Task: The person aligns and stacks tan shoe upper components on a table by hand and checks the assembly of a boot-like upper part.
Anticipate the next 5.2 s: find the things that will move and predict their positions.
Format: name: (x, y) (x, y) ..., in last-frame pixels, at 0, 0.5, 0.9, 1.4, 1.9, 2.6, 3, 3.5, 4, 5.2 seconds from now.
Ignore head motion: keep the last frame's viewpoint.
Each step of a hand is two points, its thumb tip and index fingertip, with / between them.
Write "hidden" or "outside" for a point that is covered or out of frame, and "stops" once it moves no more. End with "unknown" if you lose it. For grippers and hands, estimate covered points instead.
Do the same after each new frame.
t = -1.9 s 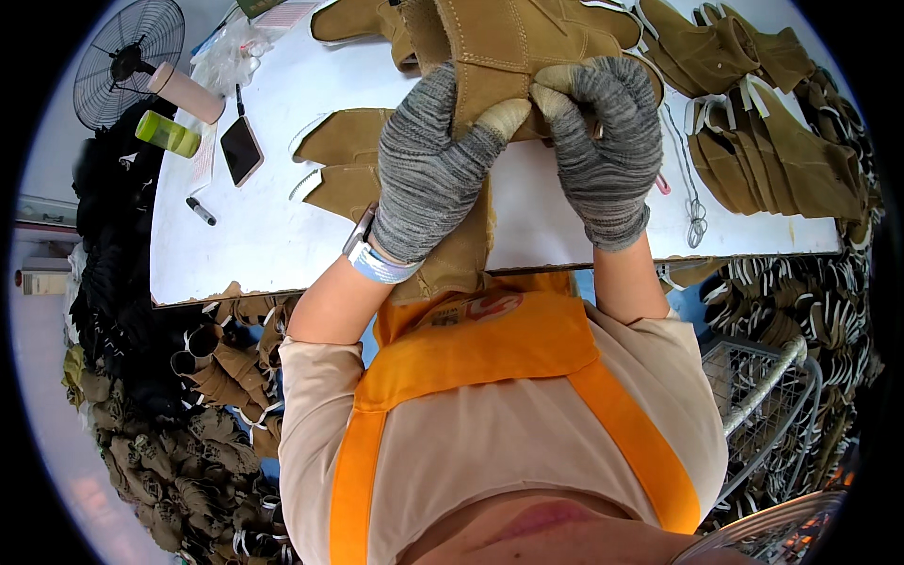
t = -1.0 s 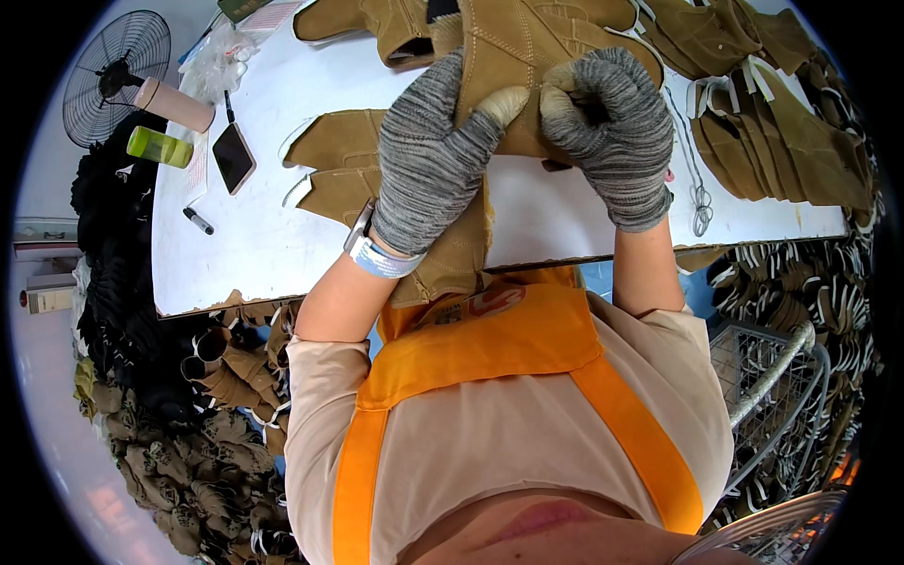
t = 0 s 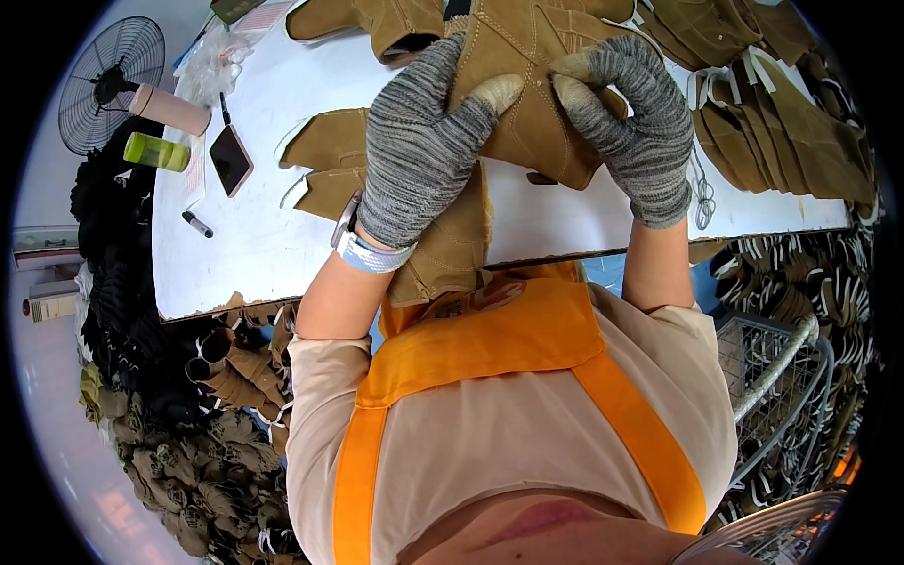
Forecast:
tan suede boot upper with zipper: (528, 85) (527, 83) (519, 80) (523, 77) (495, 62) (531, 75) (532, 79) (528, 75) (528, 77) (531, 82)
pink thread snips: (670, 168) (670, 168) (670, 168) (670, 168) (649, 134) (574, 100) (577, 101) (578, 94) (573, 95) (568, 96)
left hand: (519, 96)/(482, 48) (517, 91)/(479, 43) (510, 93)/(479, 45) (511, 90)/(480, 50) (421, 47)/(426, 35) (544, 120)/(500, 64) (547, 123)/(511, 62) (540, 112)/(506, 55) (537, 113)/(506, 61) (539, 115)/(509, 65)
right hand: (560, 96)/(565, 69) (564, 113)/(571, 94) (541, 99)/(550, 79) (558, 100)/(569, 77) (650, 133)/(661, 127) (570, 121)/(566, 59) (574, 124)/(567, 70) (575, 118)/(570, 68) (574, 119)/(565, 75) (581, 118)/(571, 81)

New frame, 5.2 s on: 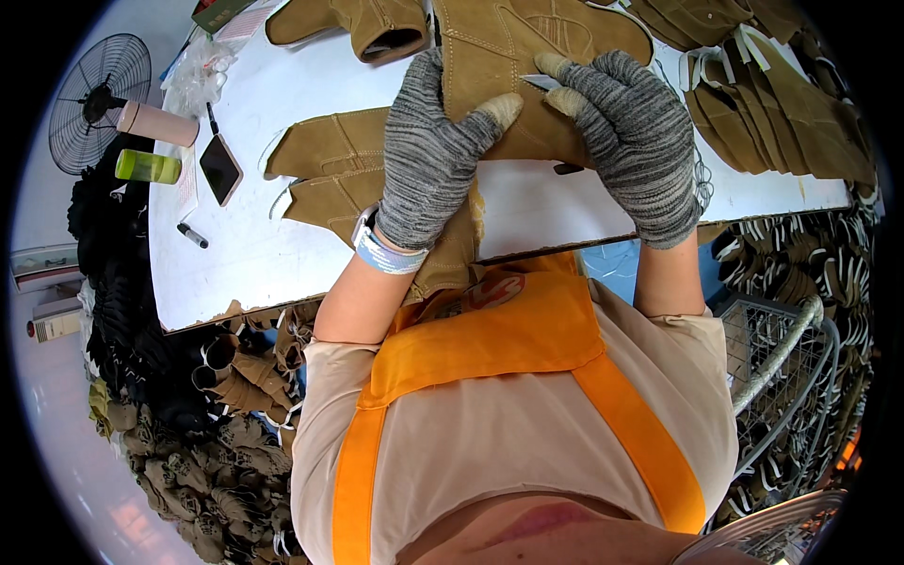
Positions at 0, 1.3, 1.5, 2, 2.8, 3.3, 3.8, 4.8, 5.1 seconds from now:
tan suede boot upper with zipper: (508, 71) (493, 81) (491, 85) (467, 49) (525, 6) (393, 27) (389, 37) (404, 92) (417, 111)
pink thread snips: (545, 83) (637, 156) stops
left hand: (518, 105)/(485, 55) (401, 61)/(395, 44) (400, 63)/(406, 45) (383, 34)/(388, 36) (382, 95)/(376, 64) (386, 110)/(462, 123) (387, 127)/(453, 110) (334, 186)/(352, 136) (424, 0)/outside
right hand: (564, 104)/(551, 67) (574, 129)/(575, 101) (571, 132)/(577, 102) (567, 131)/(580, 103) (596, 61)/(611, 16) (427, 158)/(415, 122) (448, 155)/(420, 134) (427, 32)/(423, 11) (410, 67)/(396, 44)

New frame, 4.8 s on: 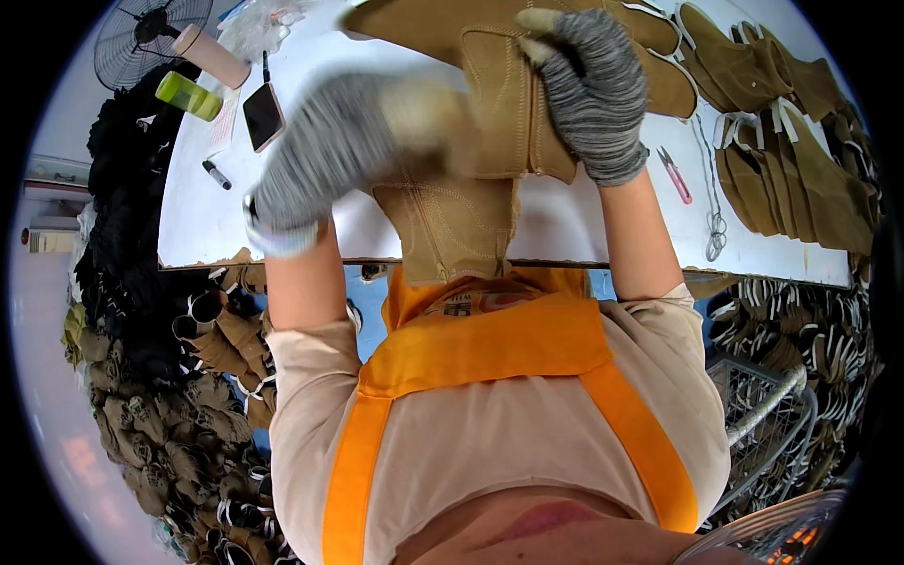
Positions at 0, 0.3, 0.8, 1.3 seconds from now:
tan suede boot upper with zipper: (501, 78) (498, 101) (520, 65) (616, 50)
left hand: (415, 140)/(445, 101) (526, 8)/outside outside (460, 79)/(470, 77)
right hand: (535, 35)/(540, 17) (509, 59)/(508, 36) (561, 104)/(583, 54) (669, 38)/(706, 23)

